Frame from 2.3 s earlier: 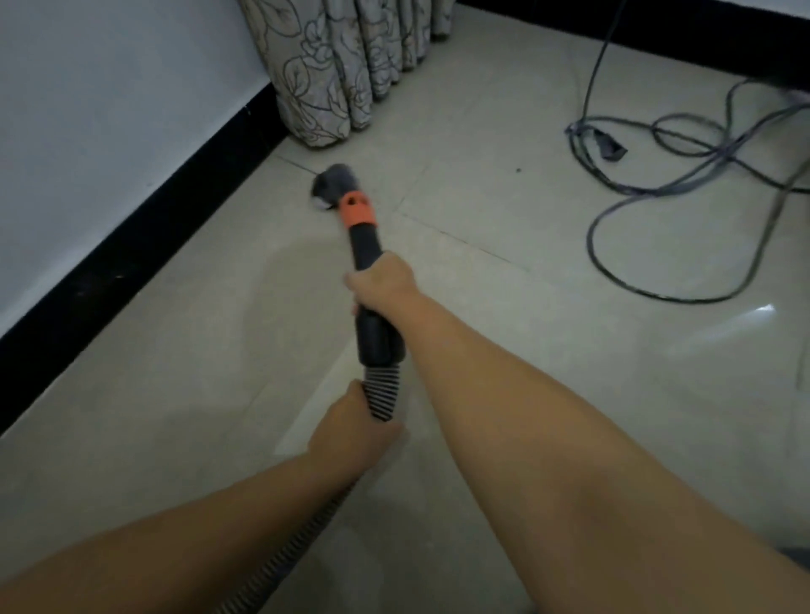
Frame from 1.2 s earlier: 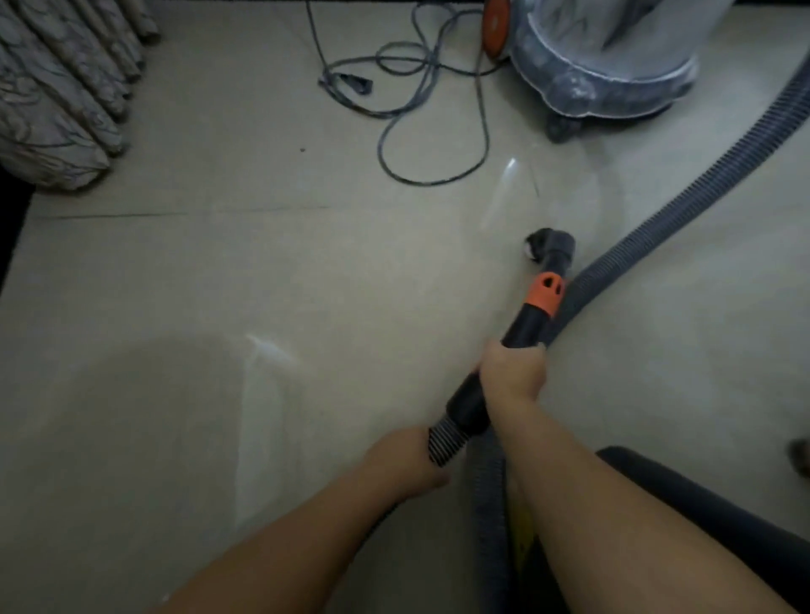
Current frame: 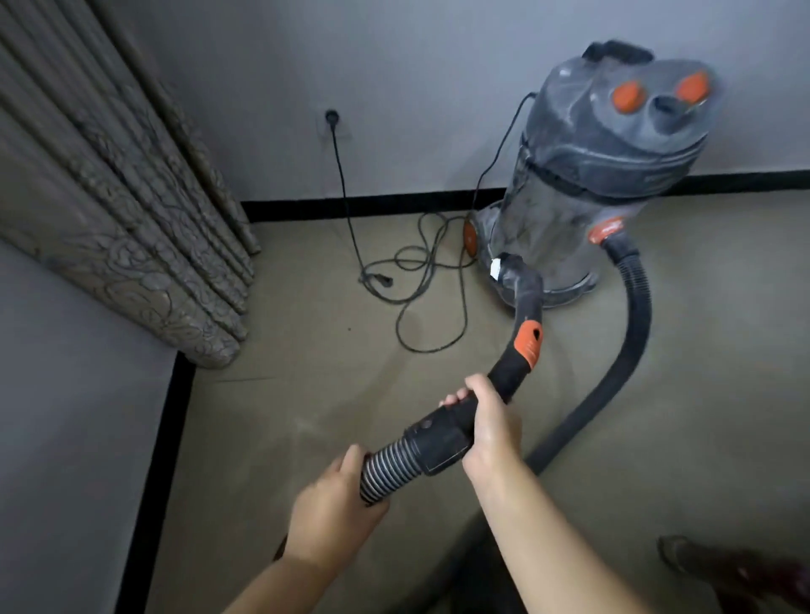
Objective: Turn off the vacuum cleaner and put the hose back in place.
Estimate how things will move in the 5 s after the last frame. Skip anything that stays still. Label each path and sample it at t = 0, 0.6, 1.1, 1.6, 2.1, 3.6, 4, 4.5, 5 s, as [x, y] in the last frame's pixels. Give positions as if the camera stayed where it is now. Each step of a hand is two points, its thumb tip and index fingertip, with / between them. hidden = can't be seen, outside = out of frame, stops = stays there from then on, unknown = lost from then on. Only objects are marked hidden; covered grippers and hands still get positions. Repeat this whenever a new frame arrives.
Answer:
gray ribbed vacuum hose with black and orange nozzle handle: [418, 456] outside outside [713, 98] [728, 117] outside outside outside outside
left hand: [394, 489]/[376, 461] outside/[802, 34] [797, 28]/[748, 27] [624, 84]/[607, 106] [618, 105]/[612, 117] outside outside outside outside/[606, 5]
right hand: [461, 385]/[470, 389] outside outside outside outside outside outside outside outside

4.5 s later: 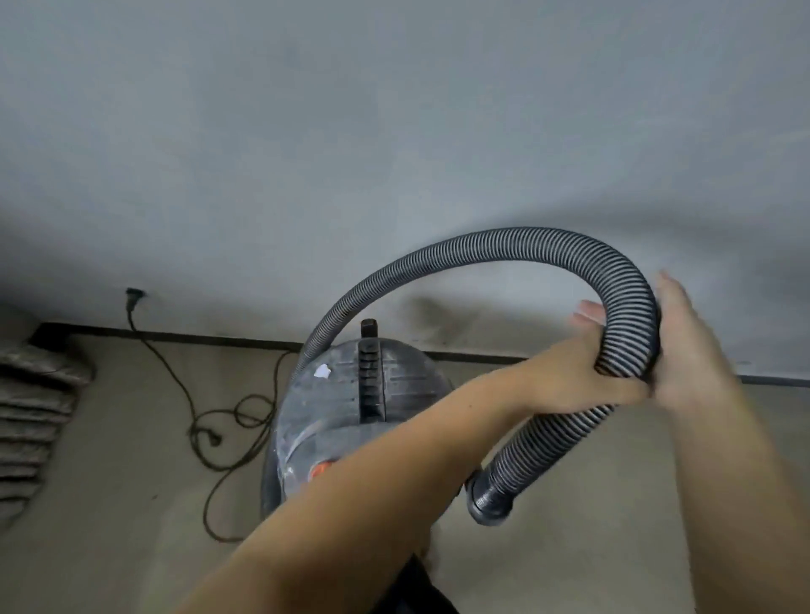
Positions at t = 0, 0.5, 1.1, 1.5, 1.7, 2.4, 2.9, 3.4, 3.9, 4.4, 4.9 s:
gray ribbed vacuum hose with black and orange nozzle handle: [557, 247] [492, 303] [493, 357] [495, 374] [503, 364] [458, 381] [437, 396] [444, 360] [347, 330] [321, 344] [292, 368]
left hand: [638, 387]/[623, 347] [370, 310]/[376, 307] [380, 330]/[373, 322] [385, 333]/[367, 320] [384, 325]/[368, 311] outside outside [349, 575]/[341, 583] [306, 500]/[297, 502] [293, 479]/[291, 475] [311, 512]/[322, 517]
right hand: [640, 270]/[599, 290] [599, 350]/[602, 348] [544, 424]/[545, 424] [535, 435]/[535, 432] [553, 428]/[555, 422] [527, 464]/[518, 472] [535, 482]/[530, 484] [504, 474]/[502, 474] [396, 316]/[402, 311] [390, 318]/[391, 322] [362, 372]/[376, 348]

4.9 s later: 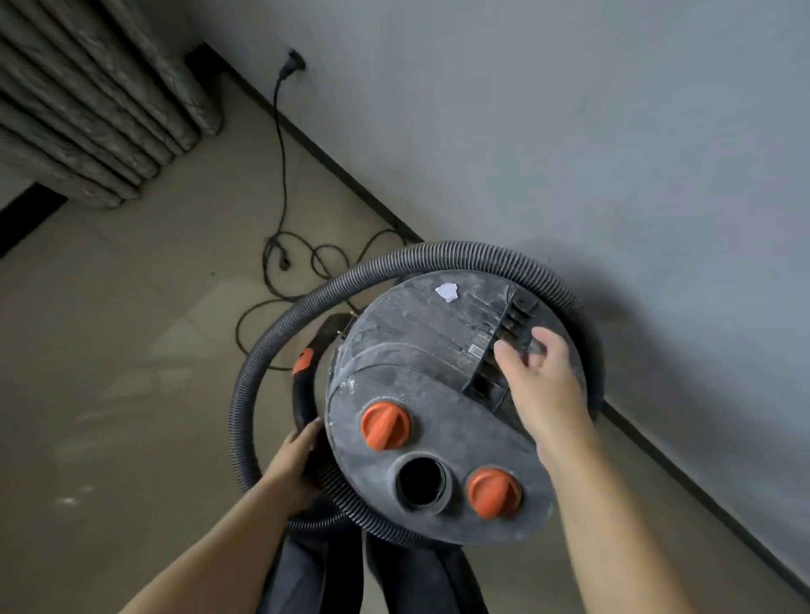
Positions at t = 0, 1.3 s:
gray ribbed vacuum hose with black and orange nozzle handle: [405, 260] [151, 129]
gray canister vacuum cleaner with orange knobs: [449, 399] [207, 225]
left hand: [332, 418]/[338, 428] [105, 248]/[126, 264]
right hand: [500, 340]/[531, 319] [212, 132]/[203, 139]

